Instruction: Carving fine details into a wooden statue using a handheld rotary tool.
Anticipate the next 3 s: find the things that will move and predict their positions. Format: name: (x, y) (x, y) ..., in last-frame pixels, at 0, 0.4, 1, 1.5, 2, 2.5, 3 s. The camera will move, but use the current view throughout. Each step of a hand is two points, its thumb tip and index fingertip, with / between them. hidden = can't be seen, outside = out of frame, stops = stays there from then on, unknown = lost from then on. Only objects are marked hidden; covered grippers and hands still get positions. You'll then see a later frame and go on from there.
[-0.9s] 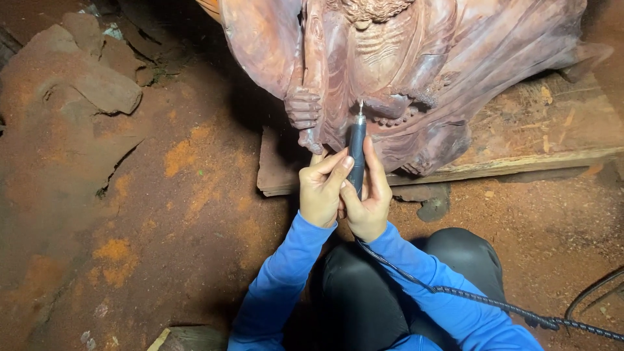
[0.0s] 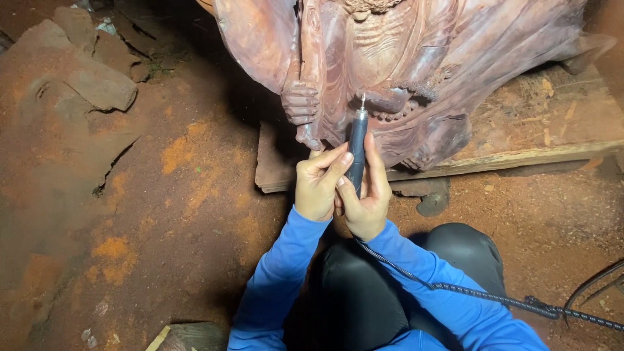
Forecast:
black corded rotary tool: (357, 144) (358, 146) (359, 148) (358, 148) (359, 147) (360, 157) (348, 138)
left hand: (347, 159)/(350, 145) (348, 161)/(352, 148) (355, 165)/(352, 146) (353, 166)/(349, 147) (353, 166)/(350, 148) (356, 169)/(353, 152) (339, 151)/(347, 141)
right hand: (336, 180)/(367, 141) (337, 182)/(368, 145) (342, 180)/(378, 142) (341, 181)/(377, 143) (341, 178)/(375, 142) (339, 189)/(371, 152) (338, 176)/(354, 127)

